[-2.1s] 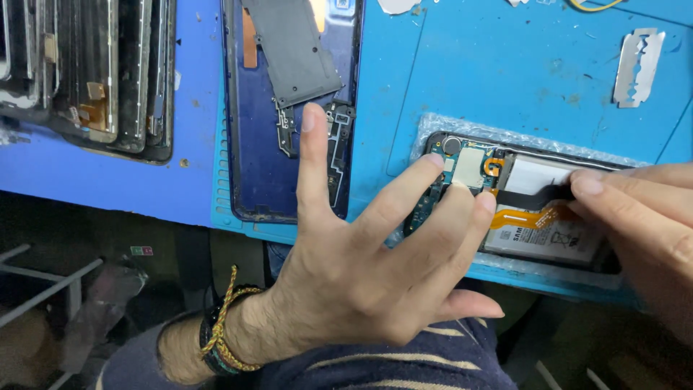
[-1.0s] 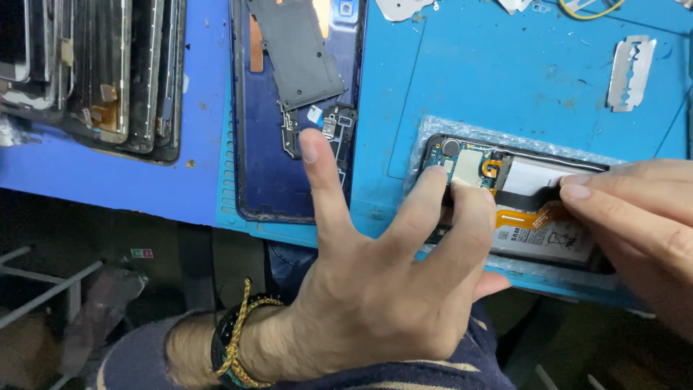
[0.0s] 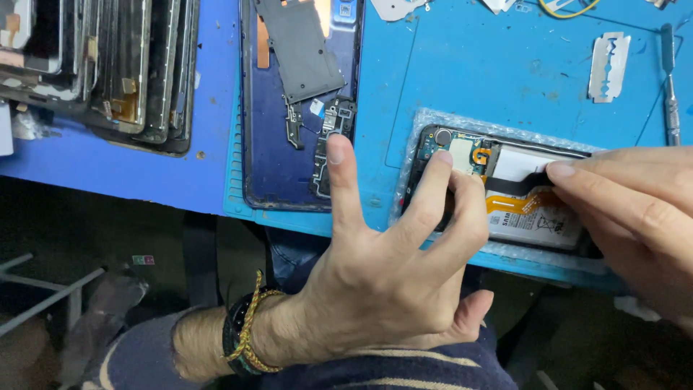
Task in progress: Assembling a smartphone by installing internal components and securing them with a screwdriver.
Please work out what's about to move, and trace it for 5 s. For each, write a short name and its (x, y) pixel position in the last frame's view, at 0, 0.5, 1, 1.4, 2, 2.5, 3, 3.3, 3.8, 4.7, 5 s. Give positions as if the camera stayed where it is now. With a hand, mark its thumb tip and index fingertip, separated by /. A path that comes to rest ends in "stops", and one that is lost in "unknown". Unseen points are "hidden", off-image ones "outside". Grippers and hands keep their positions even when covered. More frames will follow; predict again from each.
left hand: (476, 290)/(433, 219) (471, 292)/(430, 220) (475, 273)/(484, 178) (478, 264)/(479, 180) (458, 298)/(469, 262) (460, 281)/(454, 203) (475, 286)/(458, 191) (457, 284)/(461, 187) (463, 274)/(484, 182) (468, 285)/(482, 188) (463, 297)/(475, 184)
right hand: (558, 193)/(558, 169) (593, 227)/(602, 188) (595, 276)/(601, 256) (608, 280)/(620, 262) (618, 282)/(638, 265) (614, 272)/(632, 257) (608, 273)/(623, 259) (605, 276)/(622, 260) (601, 278)/(620, 264) (610, 277)/(627, 264) (607, 282)/(621, 263)

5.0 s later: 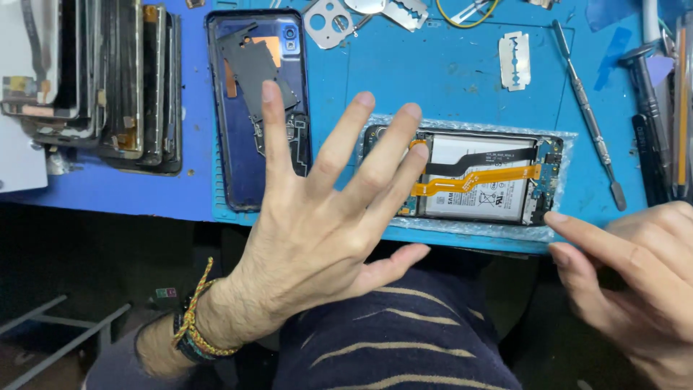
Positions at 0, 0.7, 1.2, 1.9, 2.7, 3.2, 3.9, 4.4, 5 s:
black plastic speaker module: (298, 143) (298, 143) (298, 143) (287, 155) (482, 108) (507, 79) (572, 35) (545, 51) (550, 41)
toothbrush with yellow bristles: hidden hidden hidden hidden outside outside (616, 103) outside (643, 57)
left hand: (423, 254)/(414, 154) (289, 202)/(273, 118) (301, 197)/(301, 86) (296, 176)/(309, 129) (474, 93)/(467, 96) (510, 64)/(480, 90) (598, 72)/(538, 77) (580, 49)/(523, 62) (569, 40)/(524, 56)
right hand: (560, 240)/(562, 218) (543, 202)/(550, 179) (564, 206)/(571, 187) (532, 203)/(546, 184) outside outside outside outside (684, 41)/(667, 35)

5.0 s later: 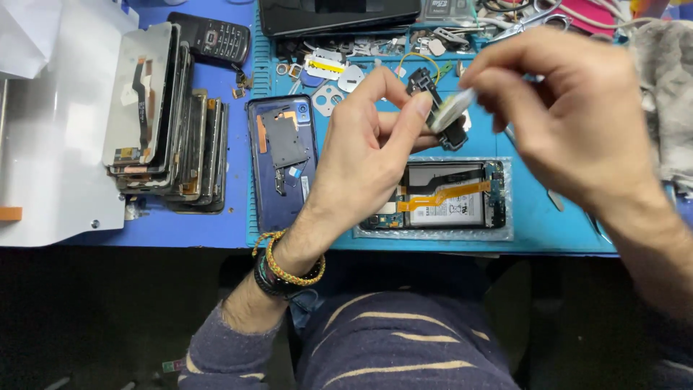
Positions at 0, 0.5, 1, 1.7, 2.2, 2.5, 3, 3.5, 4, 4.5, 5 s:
black plastic speaker module: (437, 109) (438, 145) (426, 133) (506, 290) (553, 269) (546, 195) (511, 205) (502, 207) (502, 205) (512, 196) (512, 196)
toothbrush with yellow bristles: (457, 106) (448, 116) (617, 79) hidden hidden hidden hidden hidden hidden hidden hidden
left hand: (425, 104)/(412, 116) (426, 115)/(431, 124) (413, 138)/(412, 128) (526, 316)/(535, 281) (523, 292)/(519, 261) (469, 237)/(474, 174) (467, 243)/(470, 174) (462, 245)/(463, 177) (474, 244)/(481, 164) (506, 224)/(493, 169) (502, 205)/(493, 177)
right hand: (470, 97)/(462, 95) (474, 72)/(464, 73) (637, 119)/(628, 108) (556, 300)/(534, 274) (555, 284)/(559, 250) (552, 208)/(578, 155) (524, 219)/(520, 174) (515, 226)/(507, 176) (511, 225)/(507, 173) (519, 221)/(524, 205) (516, 220)/(521, 202)

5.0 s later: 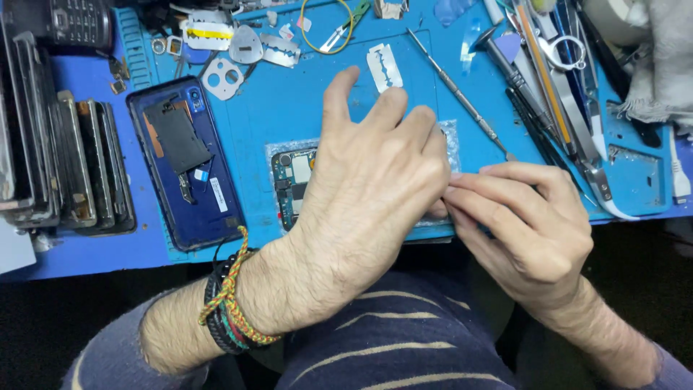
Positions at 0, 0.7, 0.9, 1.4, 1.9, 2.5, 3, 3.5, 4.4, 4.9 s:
black plastic speaker module: (446, 176) (445, 175) (445, 175) hidden hidden hidden hidden (461, 175) stops
precision screwdriver with silver cap: (513, 78) (513, 78) (513, 78) (513, 78) (513, 78) (513, 78) (513, 78) (513, 78) (336, 70) (241, 66)
left hand: (435, 189)/(419, 157) (429, 198)/(410, 176) (430, 214)/(413, 153) (440, 186)/(431, 125) (433, 198)/(426, 130) (421, 199)/(403, 138) (425, 194)/(418, 140) (421, 192)/(416, 150) (408, 196)/(411, 180) (433, 195)/(435, 166)
right hand: (456, 201)/(456, 185) (458, 205)/(450, 189) (470, 212)/(450, 188) (474, 220)/(453, 187) (468, 230)/(442, 197) (457, 213)/(436, 189) (476, 234)/(447, 200) (515, 215)/(486, 180) unknown

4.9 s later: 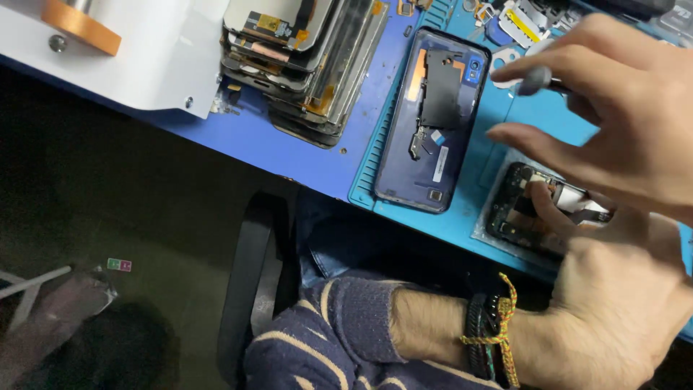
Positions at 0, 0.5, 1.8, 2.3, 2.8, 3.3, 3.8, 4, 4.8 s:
precision screwdriver with silver cap: (547, 82) (459, 66) (501, 95) (477, 125) (643, 243) outside outside outside outside
black motherboard cover plate: (442, 93) (434, 88) (407, 180) stops
right hand: (529, 139)/(542, 72) (442, 118)/(425, 40) (477, 116)/(464, 90) (483, 135)/(469, 104) unknown

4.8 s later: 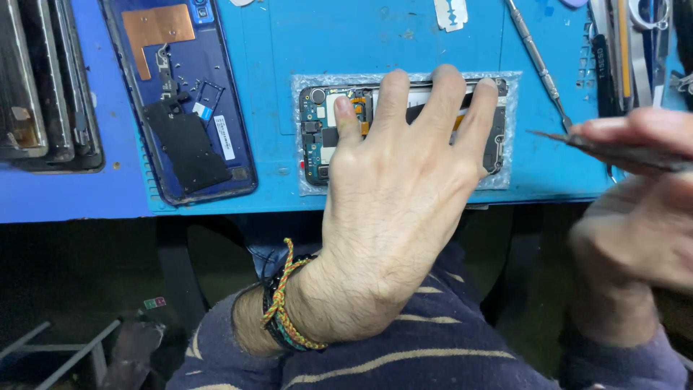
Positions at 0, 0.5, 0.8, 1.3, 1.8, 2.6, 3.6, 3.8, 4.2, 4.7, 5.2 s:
precision screwdriver with silver cap: (617, 153) (592, 136) (593, 135) (592, 135) (590, 131) (610, 116) (588, 119) (600, 124) (588, 114) (263, 6) (197, 52)
left hand: (449, 147)/(474, 77) (457, 142)/(467, 85) (457, 143)/(467, 83) (457, 143)/(467, 86) (456, 147)/(474, 82) (456, 149)/(473, 89) (479, 175)/(490, 78) (484, 182)/(498, 83) (480, 165)/(484, 82) (468, 146)/(480, 71) (475, 144)/(487, 83)
right hand: (666, 169)/(619, 136) (599, 158)/(587, 132) (592, 162)/(583, 129) (596, 144)/(586, 126) (571, 130)/(587, 123) (560, 126)/(681, 76) (541, 131)/(653, 86) (547, 127)/(648, 105) (534, 114)/(640, 84) (256, 48)/(206, 12) (234, 32)/(192, 12)

